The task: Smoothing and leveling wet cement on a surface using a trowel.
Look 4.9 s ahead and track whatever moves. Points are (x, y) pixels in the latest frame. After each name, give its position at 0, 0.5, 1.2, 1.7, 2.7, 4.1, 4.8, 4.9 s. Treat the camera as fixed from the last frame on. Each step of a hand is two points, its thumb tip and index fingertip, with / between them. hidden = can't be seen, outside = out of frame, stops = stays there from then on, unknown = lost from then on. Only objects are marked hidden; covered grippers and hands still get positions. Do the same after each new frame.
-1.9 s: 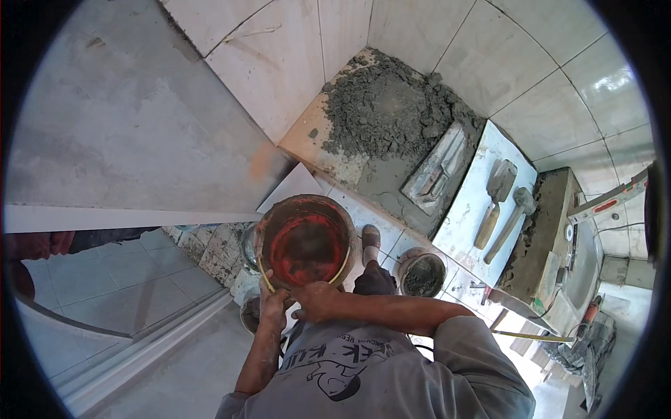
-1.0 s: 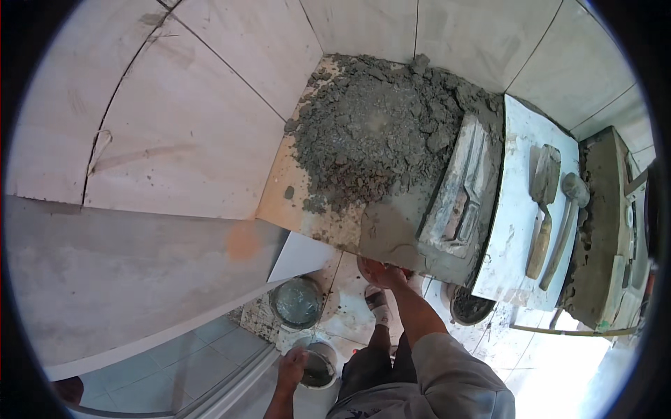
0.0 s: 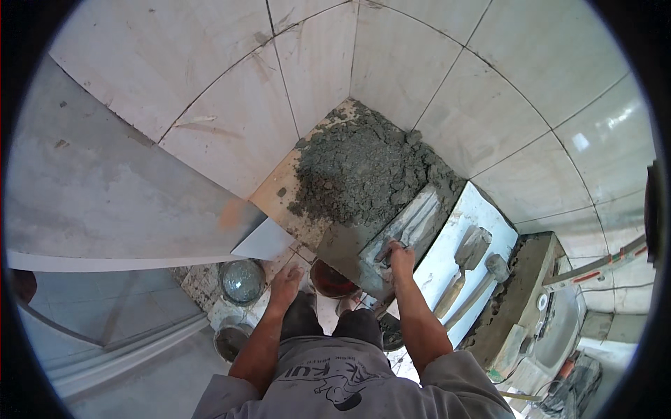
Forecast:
long rectangular float trowel: (404, 230) (363, 199) (359, 171) (365, 156) (366, 153) (388, 174) (397, 172) (395, 171)
left hand: (302, 272)/(298, 268) (291, 249)/(287, 247) (337, 179)/(333, 167) (349, 161)/(343, 145) unknown
right hand: (392, 241)/(394, 244) (371, 220)/(388, 216) (365, 191)/(376, 184) (365, 164)/(380, 164) (368, 151)/(382, 154) (390, 175)/(399, 187) (407, 169)/(404, 186) (404, 167)/(399, 184)

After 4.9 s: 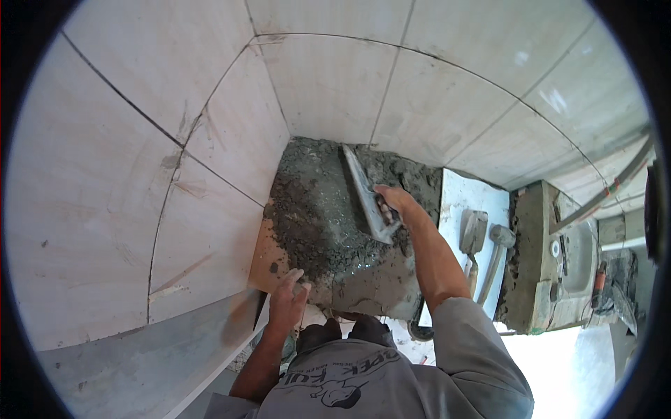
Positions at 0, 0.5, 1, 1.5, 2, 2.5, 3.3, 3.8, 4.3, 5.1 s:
long rectangular float trowel: (369, 196) (366, 200) (315, 207) (369, 213) (378, 212) (363, 214) (365, 215) (358, 219) (351, 244) (365, 224)
left hand: (307, 290)/(298, 275) (312, 289)/(305, 275) (308, 296)/(300, 283) (319, 283)/(311, 269) (315, 299)/(307, 287) (316, 298)/(308, 286) (306, 305)/(300, 297) (302, 314)/(295, 304) (291, 312)/(285, 301) (303, 334)/(296, 325)
right hand: (376, 187)/(378, 205) (369, 196)/(378, 208) (316, 203)/(327, 206) (376, 233)/(390, 221) (374, 232)/(387, 226) (362, 232)/(375, 230) (366, 237)/(379, 235) (360, 240)/(374, 236) (357, 267)/(374, 256) (368, 230)/(383, 227)

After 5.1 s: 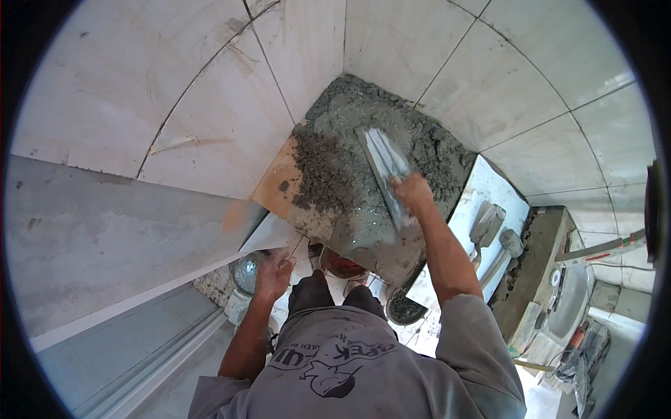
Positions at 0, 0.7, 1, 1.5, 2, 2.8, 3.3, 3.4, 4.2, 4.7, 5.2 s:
long rectangular float trowel: (390, 176) (417, 168) (390, 164) (430, 184) (427, 170) (444, 170) (451, 172) (442, 178) (400, 169) (421, 172) (368, 162)
left hand: (291, 263)/(287, 252) (289, 236)/(287, 226) (292, 231)/(291, 221) (305, 236)/(304, 224) (308, 223)/(306, 213) (312, 228)/(311, 217) (307, 232)/(306, 219) (307, 234)/(305, 221) (300, 227)/(298, 217) (280, 224)/(279, 212) (285, 231)/(280, 219)
right hand: (391, 182)/(406, 187) (418, 172)/(420, 179) (390, 163)/(398, 173) (429, 178)/(421, 187) (408, 169)/(418, 177) (422, 175)/(435, 181) (429, 178)/(441, 185) (422, 183)/(434, 190) (389, 165)/(388, 178) (402, 170)/(409, 183) (354, 169)/(362, 180)

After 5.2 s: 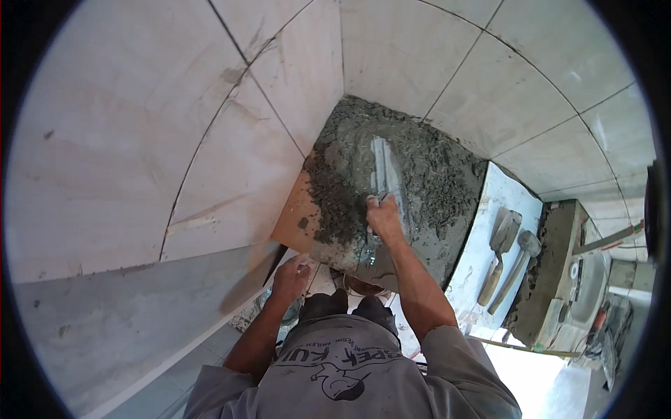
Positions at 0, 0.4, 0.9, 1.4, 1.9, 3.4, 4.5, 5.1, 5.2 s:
long rectangular float trowel: (385, 186) (348, 200) (388, 153) (356, 191) (343, 213) (397, 185) (404, 182) (351, 160) (379, 153)
left hand: (311, 267)/(304, 254) (287, 241)/(286, 242) (285, 239)/(285, 241) (281, 240)/(286, 241) (281, 247)/(290, 245) (260, 291)/(263, 284) (320, 246)/(319, 236) (289, 253)/(287, 246) (297, 245)/(296, 238)
right hand: (372, 196)/(381, 205) (342, 222)/(357, 216) (381, 174)/(393, 167) (359, 215)/(369, 204) (351, 241)/(360, 227) (400, 190)/(413, 185) (392, 183)/(401, 192) (344, 158)/(356, 163) (367, 157)/(380, 156)

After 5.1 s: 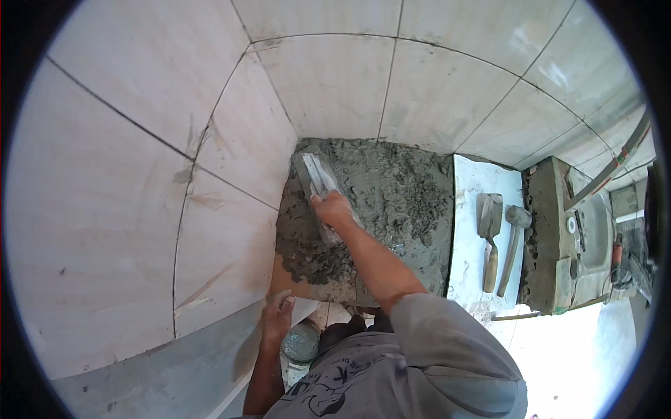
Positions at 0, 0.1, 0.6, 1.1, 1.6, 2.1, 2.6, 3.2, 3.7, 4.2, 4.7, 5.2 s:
long rectangular float trowel: (326, 197) (350, 183) (413, 195) (394, 242) (421, 202) (359, 255) (406, 199) (393, 175) (387, 207) (388, 231) (393, 179) (389, 241)
left hand: (291, 298)/(288, 292) (296, 290)/(294, 283) (334, 284)/(331, 276) (337, 296)/(333, 291) (332, 296)/(328, 288) (351, 281)/(346, 274) (381, 229)/(377, 209) (384, 179)/(379, 164) (381, 210)/(377, 196) (379, 241)/(374, 222) (388, 181)/(381, 169) (381, 249)/(377, 234)
right hand: (318, 197)/(332, 197) (339, 190)/(352, 185) (417, 201)/(431, 202) (404, 249)/(416, 251) (423, 204)/(433, 209) (364, 265)/(376, 260) (412, 214)/(418, 204) (407, 181)/(409, 171) (408, 211)/(406, 206) (394, 244)/(403, 233) (402, 184)/(409, 174) (396, 250)/(403, 236)

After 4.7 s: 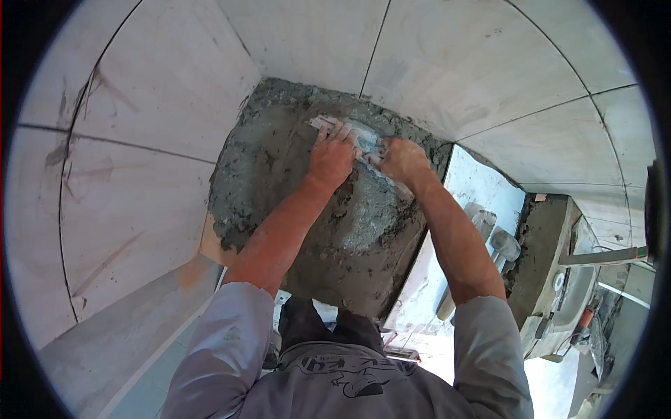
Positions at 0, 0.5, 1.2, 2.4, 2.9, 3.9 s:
long rectangular float trowel: (365, 150) (339, 225) (409, 201) (307, 185) (335, 109) (334, 166)
left hand: (357, 151)/(353, 133) (327, 232)/(326, 214) (415, 199)/(426, 186) (300, 174)/(302, 157) (318, 108)/(316, 96) (309, 171)/(308, 155)
right hand: (374, 159)/(387, 148) (345, 239)/(360, 223) (409, 215)/(413, 225) (311, 193)/(333, 188) (346, 113)/(360, 103) (349, 184)/(362, 167)

